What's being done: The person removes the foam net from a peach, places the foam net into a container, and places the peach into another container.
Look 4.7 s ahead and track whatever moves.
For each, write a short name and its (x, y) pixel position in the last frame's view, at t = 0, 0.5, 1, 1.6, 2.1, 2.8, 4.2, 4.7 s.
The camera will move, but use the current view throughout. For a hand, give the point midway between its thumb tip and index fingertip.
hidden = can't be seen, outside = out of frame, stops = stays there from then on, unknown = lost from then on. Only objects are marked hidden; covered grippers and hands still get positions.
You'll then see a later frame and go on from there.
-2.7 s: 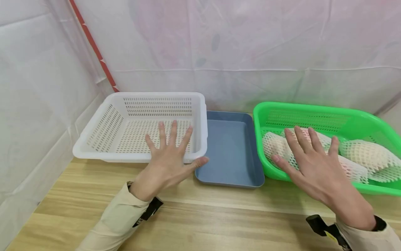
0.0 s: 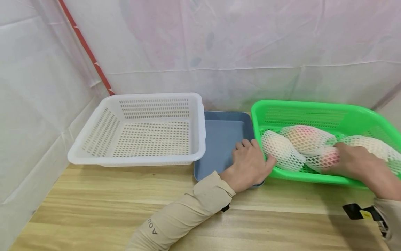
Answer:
yellow-pink peach: hidden hidden (344, 154) (349, 149) (348, 150) (316, 153) (239, 205) (248, 213)
white foam net: hidden hidden (336, 155) (341, 149) (339, 149) (308, 151) (234, 204) (244, 213)
left hand: (270, 158) (269, 156) (269, 156) (270, 153) (266, 152) (242, 154) (206, 193) (204, 192)

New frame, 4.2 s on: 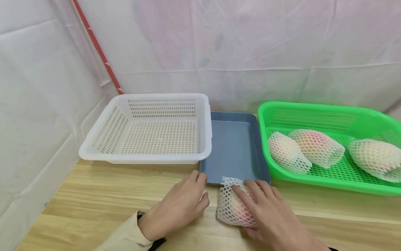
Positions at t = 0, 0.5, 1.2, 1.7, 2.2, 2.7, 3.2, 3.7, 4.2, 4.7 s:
yellow-pink peach: (243, 206) (252, 214) (251, 217) (257, 206) (251, 184) (238, 173) (232, 167) (223, 161) stops
white foam net: (238, 204) (248, 214) (245, 218) (250, 206) (246, 183) (237, 173) (239, 166) (234, 162) (235, 162) (237, 163)
left hand: (210, 193) (208, 191) (210, 195) (227, 203) (233, 181) (238, 173) (231, 166) (223, 157) stops
right hand: (245, 210) (250, 213) (250, 219) (259, 207) (257, 184) (242, 175) (246, 167) (250, 165) (253, 169) (256, 170)

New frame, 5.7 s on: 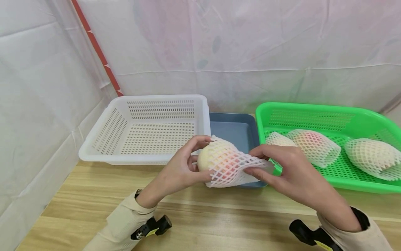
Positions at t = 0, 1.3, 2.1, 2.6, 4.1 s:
yellow-pink peach: (217, 160) hidden (212, 157) (211, 157) (206, 154)
white foam net: (236, 164) (238, 162) (239, 161) (239, 161) (244, 159)
right hand: (254, 171) (258, 167) (261, 167) (261, 166) (266, 164)

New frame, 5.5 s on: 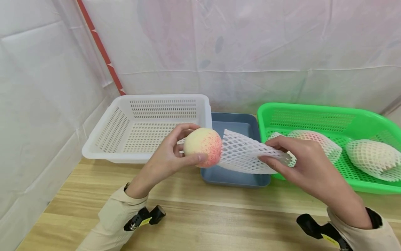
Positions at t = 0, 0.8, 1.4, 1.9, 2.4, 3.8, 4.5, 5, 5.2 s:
yellow-pink peach: (203, 147) (203, 147) (203, 147) (203, 147) (203, 148) (162, 144) (152, 140) (146, 138) (145, 137)
white foam net: (252, 153) (247, 156) (236, 158) (231, 161) (229, 163) (225, 168) stops
left hand: (208, 142) (208, 142) (208, 143) (208, 143) (207, 143) (166, 139) (157, 135) (151, 134) (151, 132)
right hand: (271, 160) (264, 159) (253, 171) (250, 175) (243, 181) (214, 139) (213, 141) stops

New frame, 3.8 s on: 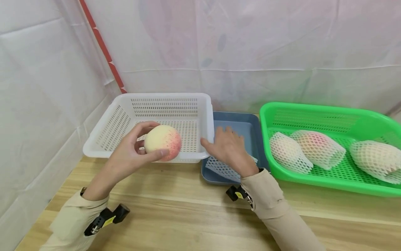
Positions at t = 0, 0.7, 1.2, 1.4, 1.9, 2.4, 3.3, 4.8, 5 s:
yellow-pink peach: (163, 143) (153, 139) (146, 137) (146, 136) (145, 129) (145, 127) (147, 127) (145, 130) (146, 131)
left hand: (167, 139) (157, 135) (152, 133) (151, 131) (151, 125) (151, 123) (152, 122) (151, 127) (150, 127)

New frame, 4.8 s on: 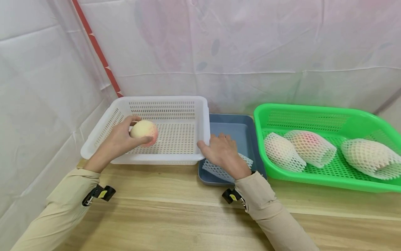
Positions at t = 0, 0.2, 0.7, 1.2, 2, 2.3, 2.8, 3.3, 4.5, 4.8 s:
yellow-pink peach: (144, 133) (144, 134) (144, 136) (144, 138) (144, 143) (144, 144) (145, 146) (146, 146) (133, 147) (133, 147)
left hand: (149, 129) (149, 130) (150, 132) (150, 135) (151, 141) (151, 143) (153, 145) (153, 145) (199, 131) (240, 143)
right hand: (209, 143) (209, 143) (209, 144) (209, 143) (210, 143) (210, 143) (210, 144) (209, 143) (243, 152) (275, 146)

